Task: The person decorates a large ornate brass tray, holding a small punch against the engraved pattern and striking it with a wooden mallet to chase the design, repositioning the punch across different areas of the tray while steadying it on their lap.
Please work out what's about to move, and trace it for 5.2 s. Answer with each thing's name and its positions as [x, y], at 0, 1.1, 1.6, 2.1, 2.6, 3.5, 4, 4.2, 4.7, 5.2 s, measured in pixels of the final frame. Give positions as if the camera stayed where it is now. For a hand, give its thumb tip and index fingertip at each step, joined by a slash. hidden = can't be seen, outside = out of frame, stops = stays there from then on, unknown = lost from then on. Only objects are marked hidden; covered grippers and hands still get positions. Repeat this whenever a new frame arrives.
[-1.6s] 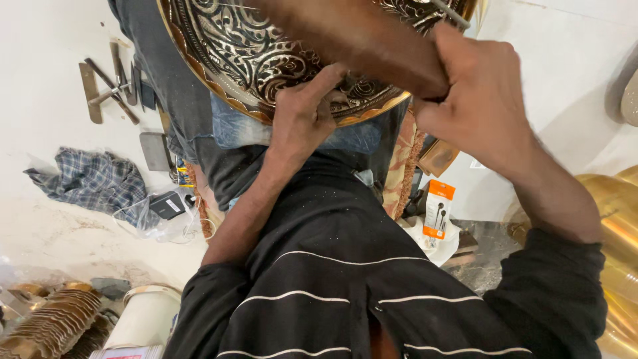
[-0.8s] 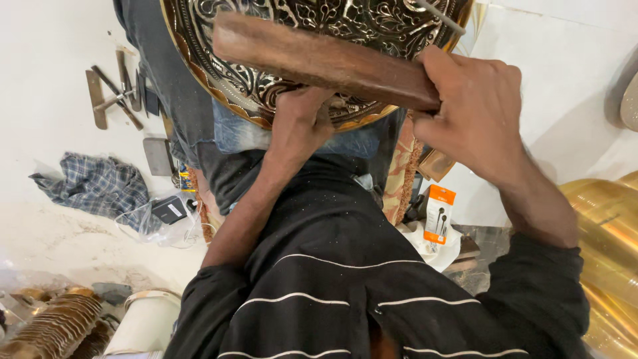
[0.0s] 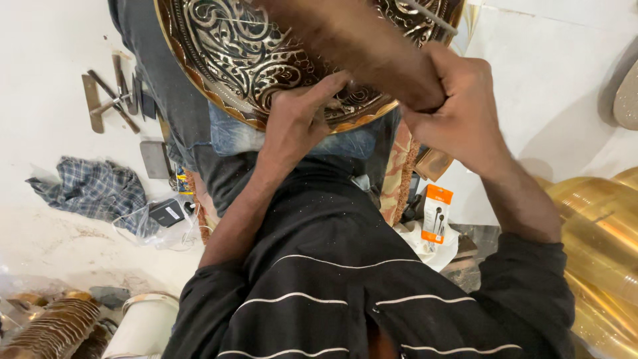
wooden mallet stick: [359, 45] [346, 54] [354, 51] [421, 48] [356, 63] [386, 63] [472, 75] [463, 81] [414, 87] [424, 86]
small dark metal punch: [348, 84] hidden hidden [359, 91] [361, 93] [363, 95] [367, 98] [368, 99] [366, 97] [364, 93]
left hand: [319, 118]/[343, 73] [328, 116]/[344, 76] [318, 113]/[351, 74] [323, 116]/[355, 79] [323, 112]/[355, 80] [318, 110]/[362, 79] [317, 110]/[359, 83] [318, 108]/[363, 84] [317, 109]/[362, 82] [321, 103]/[363, 77]
right hand: [408, 105]/[421, 81] [417, 111]/[425, 84] [413, 116]/[419, 94] [408, 108]/[416, 84] [412, 123]/[421, 106] [406, 129]/[418, 119] [402, 120]/[410, 130] [412, 119]/[422, 120] [406, 135]/[419, 131] [430, 144]/[445, 141]

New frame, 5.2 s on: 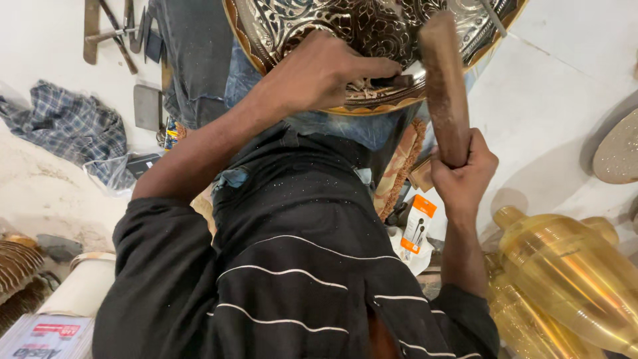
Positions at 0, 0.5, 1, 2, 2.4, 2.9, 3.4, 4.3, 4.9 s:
wooden mallet stick: [446, 92] [465, 97] [450, 92] [465, 93] [553, 99] [462, 105] [460, 121] [506, 138] [455, 105]
small dark metal punch: [392, 82] [392, 78] [389, 74] [386, 69] [387, 70] [373, 46] [397, 78] [393, 86] [393, 86]
left hand: [345, 83]/[396, 64] [348, 88]/[396, 64] [345, 90]/[393, 60] [345, 88]/[389, 55] [353, 83]/[385, 58] [352, 77]/[383, 35] [356, 85]/[408, 64] [360, 87]/[401, 73] [354, 85]/[404, 75]
right hand: [438, 150]/[453, 150] [449, 148]/[463, 146] [454, 145]/[468, 143] [477, 143]/[488, 135] [462, 134]/[473, 141] [434, 140]/[448, 152] [389, 146]/[398, 146] [415, 155]/[430, 158] [428, 151]/[438, 156]

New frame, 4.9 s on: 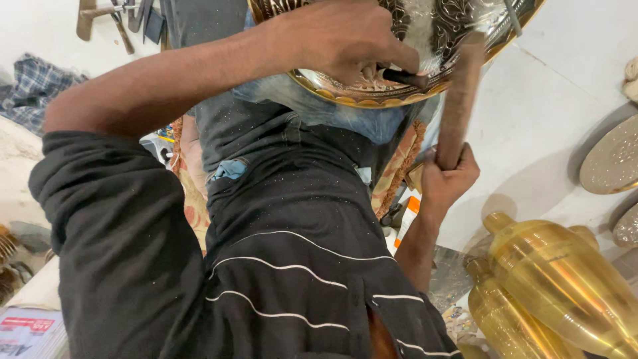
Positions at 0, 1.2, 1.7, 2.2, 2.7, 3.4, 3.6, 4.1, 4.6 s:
wooden mallet stick: [459, 105] [442, 113] [466, 123] [435, 125] [455, 109] [461, 150] [460, 104] [414, 40] [395, 18]
small dark metal punch: [403, 78] [404, 78] [405, 82] [403, 83] [411, 35] outside [350, 19] [359, 41] [352, 44]
left hand: [363, 75]/[416, 68] [366, 70]/[416, 67] [373, 68]/[419, 73] [369, 64]/[418, 75] [380, 48]/[414, 13] [381, 29]/outside [345, 39]/[355, 9] [338, 51]/[360, 23] [332, 54]/[356, 19]
right hand: [429, 150]/[439, 155] [429, 138]/[436, 146] [426, 145]/[433, 155] [419, 150]/[425, 158] [383, 141]/[391, 140] [384, 153]/[420, 144] [388, 138]/[408, 131] [415, 97]/[442, 77] [470, 85]/[491, 69]

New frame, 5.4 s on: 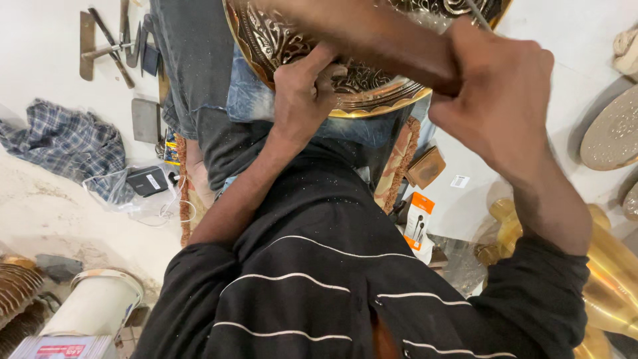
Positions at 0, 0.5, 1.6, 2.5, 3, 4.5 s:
wooden mallet stick: [369, 35] [389, 36] [378, 33] [358, 37] [386, 33] [385, 30]
left hand: [321, 73]/[340, 41] [325, 76]/[342, 38] [325, 74]/[339, 39] [326, 86]/[346, 44] [325, 81]/[343, 42] [325, 77]/[348, 46]
right hand: [438, 86]/[454, 59] [433, 87]/[450, 60] [438, 90]/[451, 65] [431, 88]/[445, 62] stops

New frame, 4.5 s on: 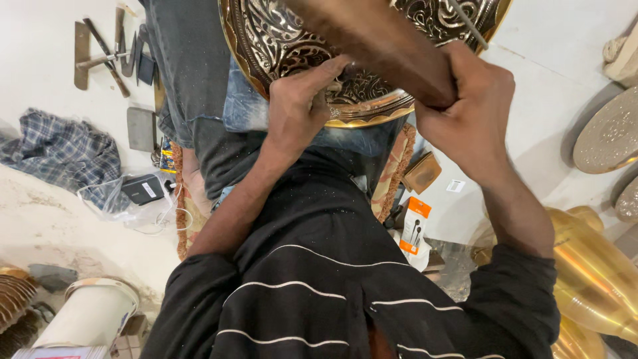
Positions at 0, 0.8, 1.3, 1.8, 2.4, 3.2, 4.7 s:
wooden mallet stick: [379, 42] [363, 41] [358, 46] [346, 38] [478, 69] [407, 58] [401, 38]
small dark metal punch: [347, 72] [341, 73] hidden hidden [326, 47] [361, 70] [356, 65]
left hand: [321, 87]/[343, 57] [317, 91]/[342, 58] [318, 98]/[342, 62] [320, 91]/[343, 58] [329, 69]/[344, 36] [325, 91]/[362, 54] [322, 75]/[353, 47]
right hand: [422, 98]/[435, 76] [408, 103]/[422, 78] [414, 111]/[432, 92] [421, 105]/[433, 79] [366, 148]/[390, 114] [404, 116]/[430, 97] [410, 101]/[435, 69]

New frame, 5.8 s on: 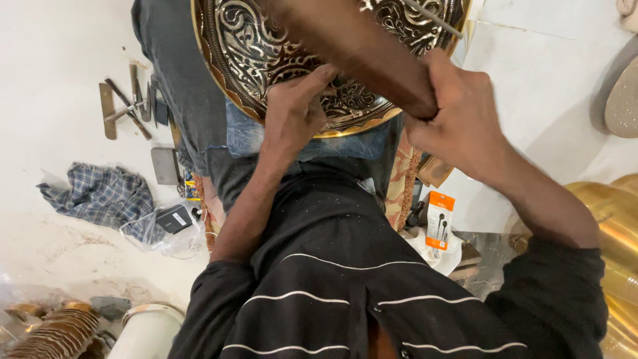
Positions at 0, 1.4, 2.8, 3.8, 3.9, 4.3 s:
wooden mallet stick: [354, 45] [324, 57] [337, 41] [320, 44] [342, 32] [409, 45]
small dark metal punch: [334, 79] hidden hidden hidden hidden [286, 52]
left hand: [311, 97]/[336, 59] [316, 91]/[337, 69] [317, 96]/[335, 64] [314, 96]/[334, 63] [312, 90]/[332, 59] [307, 67]/[300, 45]
right hand: [410, 111]/[427, 79] [415, 110]/[429, 81] [420, 110]/[429, 78] [413, 100]/[429, 70] [412, 105]/[423, 72] [378, 116]/[393, 94]

